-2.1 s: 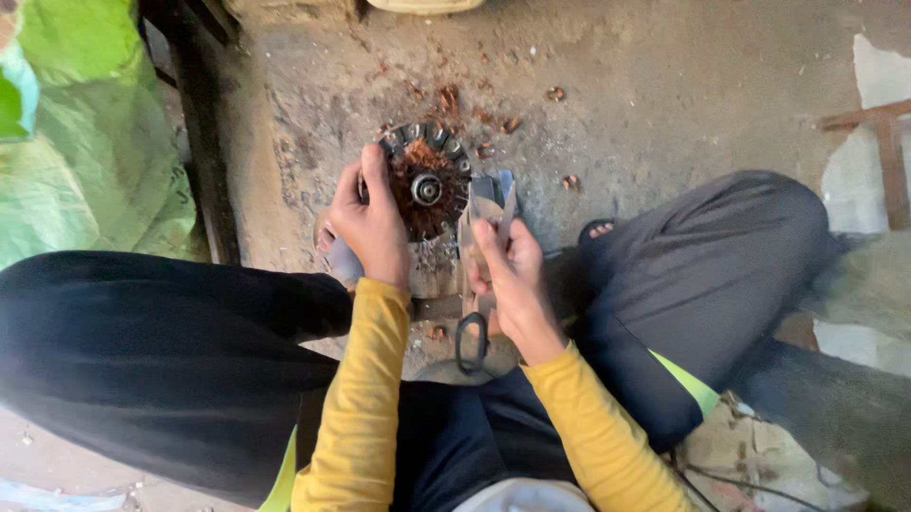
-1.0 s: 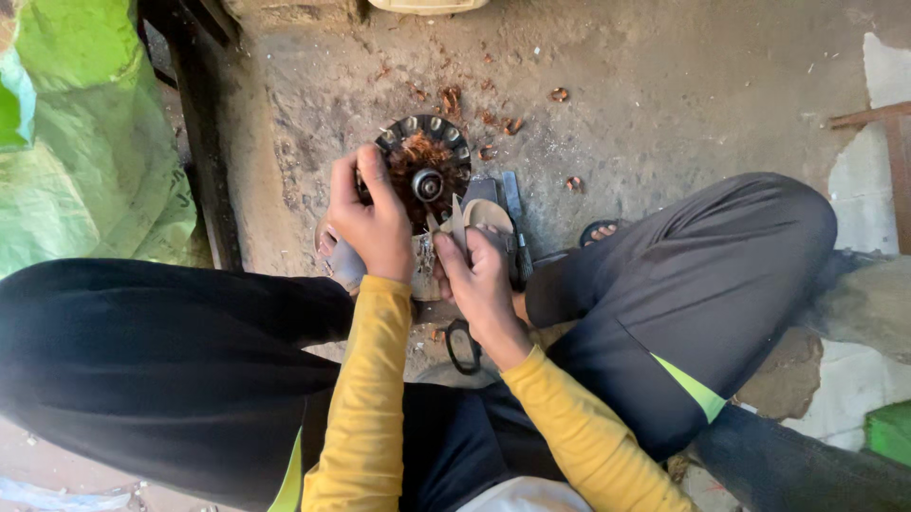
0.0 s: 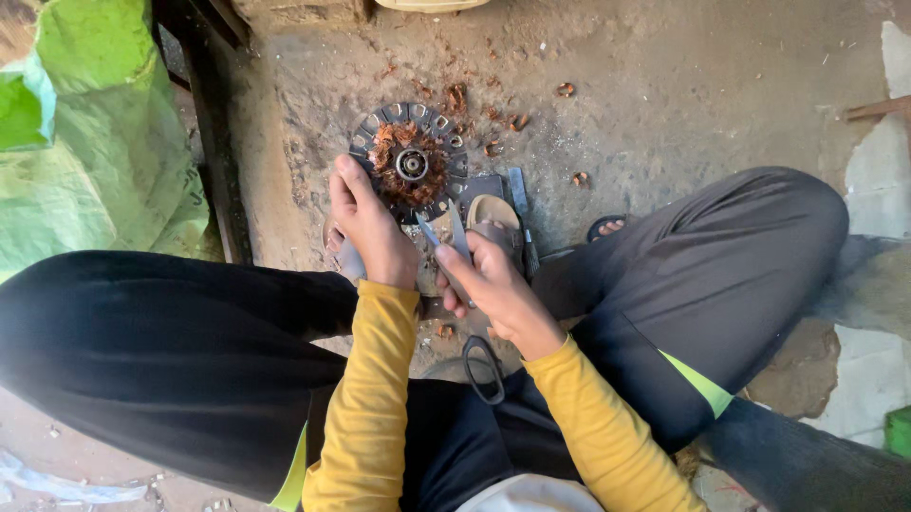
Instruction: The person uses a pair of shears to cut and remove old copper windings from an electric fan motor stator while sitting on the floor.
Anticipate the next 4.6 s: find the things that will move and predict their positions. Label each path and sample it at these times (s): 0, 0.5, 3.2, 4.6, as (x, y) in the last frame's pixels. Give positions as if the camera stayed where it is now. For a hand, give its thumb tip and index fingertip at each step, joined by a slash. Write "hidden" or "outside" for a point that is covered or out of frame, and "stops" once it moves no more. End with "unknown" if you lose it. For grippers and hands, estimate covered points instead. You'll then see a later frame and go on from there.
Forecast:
fan motor stator with copper windings: (410, 162) (414, 168) hidden (465, 117)
black-handled metal shears: (463, 292) (460, 291) hidden (497, 249)
left hand: (339, 163)/(366, 183) (344, 171)/(370, 184) outside (407, 104)/(419, 111)
right hand: (442, 253)/(444, 263) (442, 247)/(443, 257) outside/(750, 22) (485, 189)/(489, 200)

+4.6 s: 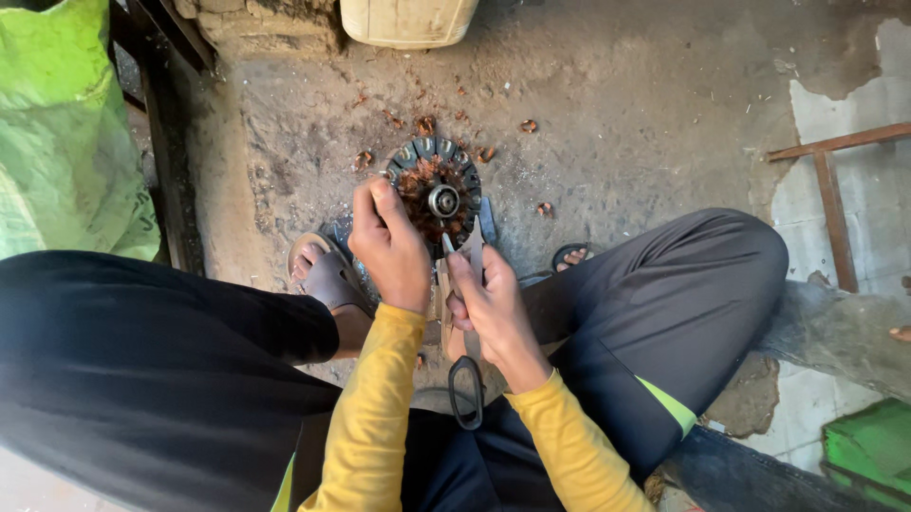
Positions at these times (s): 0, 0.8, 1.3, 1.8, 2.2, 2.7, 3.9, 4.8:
fan motor stator with copper windings: (434, 196) (425, 203) (434, 209) (435, 209) (431, 207) (413, 196) stops
black-handled metal shears: (464, 316) (486, 288) (487, 294) (478, 298) (474, 286) (465, 320) (494, 293) (484, 327)
left hand: (380, 185)/(391, 188) (382, 193)/(384, 185) (390, 194)/(391, 195) (386, 193)/(394, 199) (392, 192)/(389, 189) (346, 184)/(373, 198) (356, 203)/(383, 183) (357, 182)/(377, 168)
right hand: (453, 259)/(456, 268) (449, 266)/(459, 265) (445, 256)/(455, 262) (453, 268)/(461, 268) (445, 261)/(452, 269) (438, 273)/(442, 279) (502, 238)/(494, 237) (467, 285)/(464, 285)

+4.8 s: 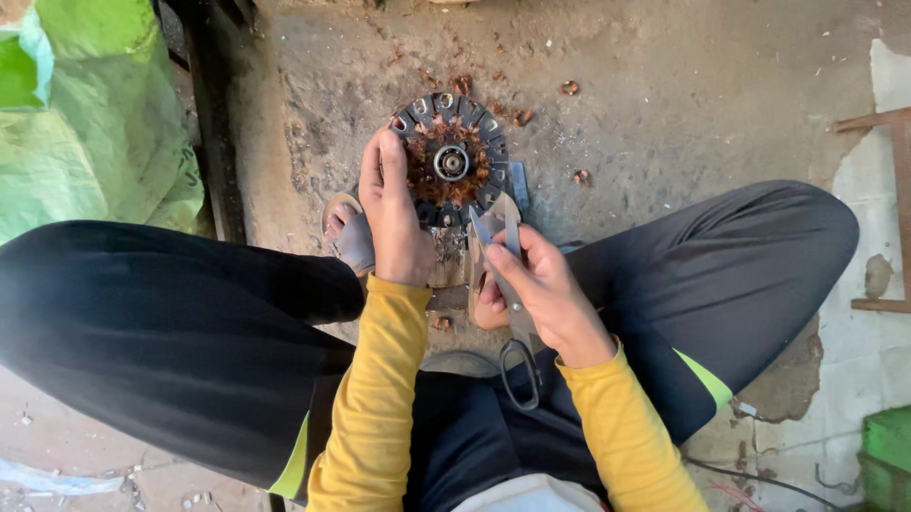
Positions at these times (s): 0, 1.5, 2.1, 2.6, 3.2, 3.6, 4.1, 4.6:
fan motor stator with copper windings: (448, 159) (421, 154) (444, 167) (450, 169) (435, 159) (457, 167) (442, 161) (471, 169)
black-handled metal shears: (511, 296) (494, 276) (484, 260) (487, 272) (486, 283) (485, 271) (511, 255) (542, 211)
left hand: (384, 139)/(405, 125) (363, 139)/(380, 134) (390, 140)/(400, 145) (397, 143)/(403, 145) (375, 157)/(390, 152) (402, 157)/(407, 153) (384, 155)/(397, 153) (397, 129)/(429, 124)
right hand: (495, 253)/(492, 252) (479, 243)/(478, 242) (462, 220)/(478, 230) (473, 226)/(484, 233) (463, 228)/(470, 239) (466, 220)/(481, 224) (515, 202)/(509, 209) (528, 146)/(530, 162)

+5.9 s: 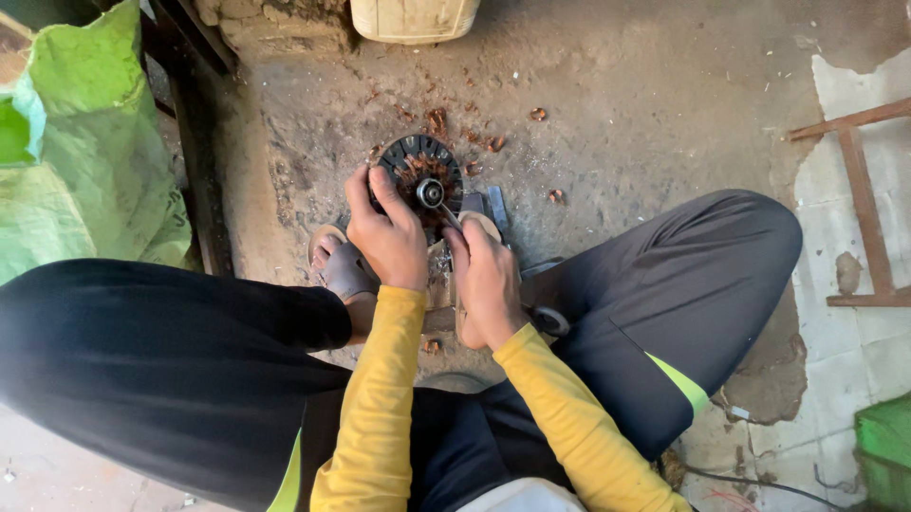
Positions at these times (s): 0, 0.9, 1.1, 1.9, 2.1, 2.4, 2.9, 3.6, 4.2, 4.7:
fan motor stator with copper windings: (423, 186) (409, 193) (412, 189) (400, 192) (406, 190) (410, 189) (404, 189) (415, 197) (418, 201) (398, 192)
black-handled metal shears: (487, 265) (476, 266) (487, 257) (468, 291) (463, 265) (465, 270) (459, 297) (472, 269) (473, 270) (468, 263)
left hand: (377, 172)/(371, 165) (354, 181)/(362, 182) (365, 173)/(363, 167) (339, 176)/(355, 177) (348, 171)/(361, 177) (364, 173)/(366, 172) (347, 181)/(361, 181) (364, 182)/(368, 181) (372, 178)/(376, 181) (342, 186)/(358, 180)
right hand: (449, 231)/(461, 229) (442, 235)/(453, 235) (443, 233)/(460, 235) (446, 257)/(447, 258) (438, 236)/(448, 239) (454, 231)/(452, 230) (434, 253)/(439, 261) (432, 244)/(448, 247) (432, 241)/(449, 244) (466, 221)/(457, 227)

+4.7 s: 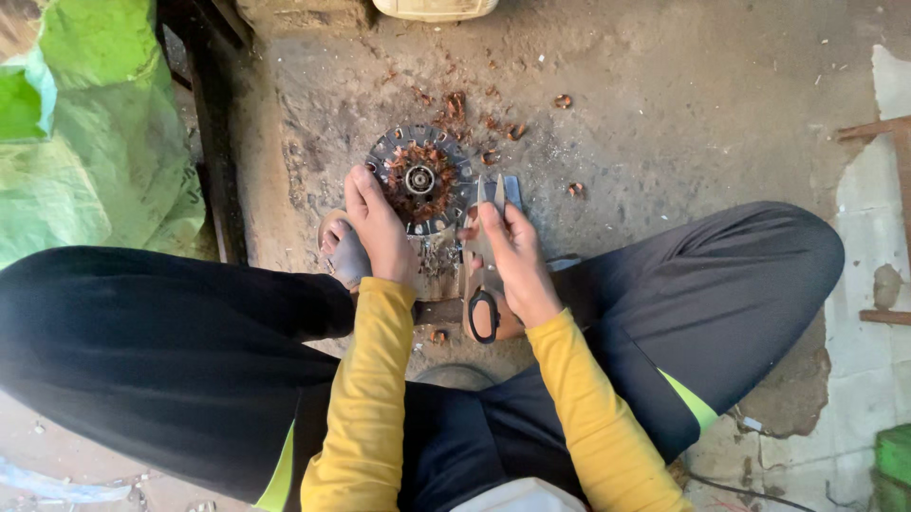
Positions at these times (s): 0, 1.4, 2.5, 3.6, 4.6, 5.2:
fan motor stator with copper windings: (417, 179) (434, 184) (438, 190) (424, 187) stops
black-handled metal shears: (485, 256) (498, 260) (497, 266) (476, 261) (480, 258) (476, 304)
left hand: (360, 171)/(377, 165) (381, 165)/(392, 162) (394, 180)/(396, 179) (381, 164)/(388, 175) (377, 162)/(391, 178) (368, 170)/(394, 181)
right hand: (485, 212)/(476, 218) (457, 230)/(479, 242) (456, 231)/(468, 238) (442, 235)/(456, 241) (445, 233)/(462, 237) (447, 255)/(452, 270)

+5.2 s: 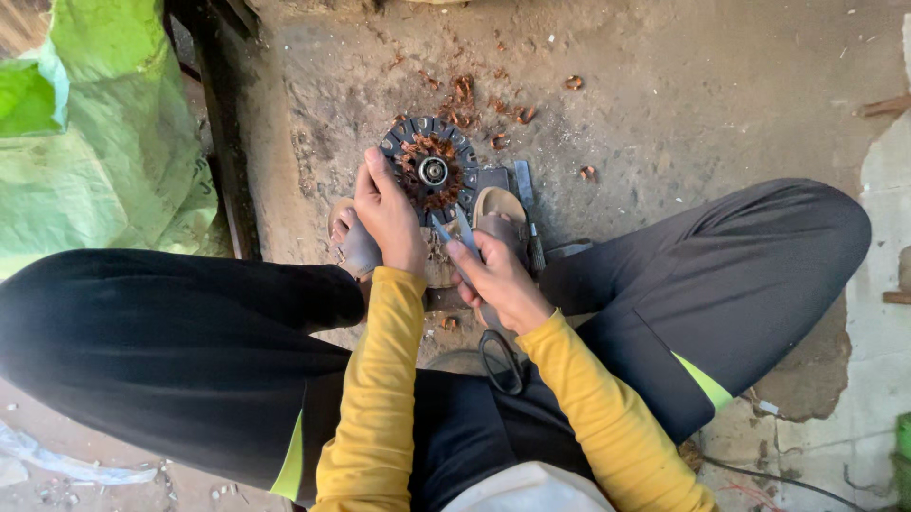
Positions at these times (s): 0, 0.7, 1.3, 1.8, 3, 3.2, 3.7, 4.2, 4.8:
fan motor stator with copper windings: (428, 171) (432, 168) (440, 174) (444, 175) (436, 179) (444, 187) (432, 181) (468, 179) (470, 209)
black-handled metal shears: (481, 292) (490, 256) (498, 258) (484, 251) (480, 249) (486, 261) (497, 249) (483, 246) (475, 302)
left hand: (370, 155)/(397, 166) (373, 162)/(399, 164) (405, 161)/(403, 170) (394, 160)/(402, 173) (382, 163)/(396, 179) (395, 169)/(404, 183) (379, 169)/(398, 171) (475, 183)/(457, 176) (473, 153)/(465, 140)
right hand: (452, 242)/(457, 257) (450, 222)/(470, 235) (453, 230)/(467, 232) (454, 233)/(464, 236) (449, 230)/(466, 230) (452, 230)/(471, 229) (491, 207)/(489, 212) (505, 176)/(472, 185) (537, 193)/(458, 198)

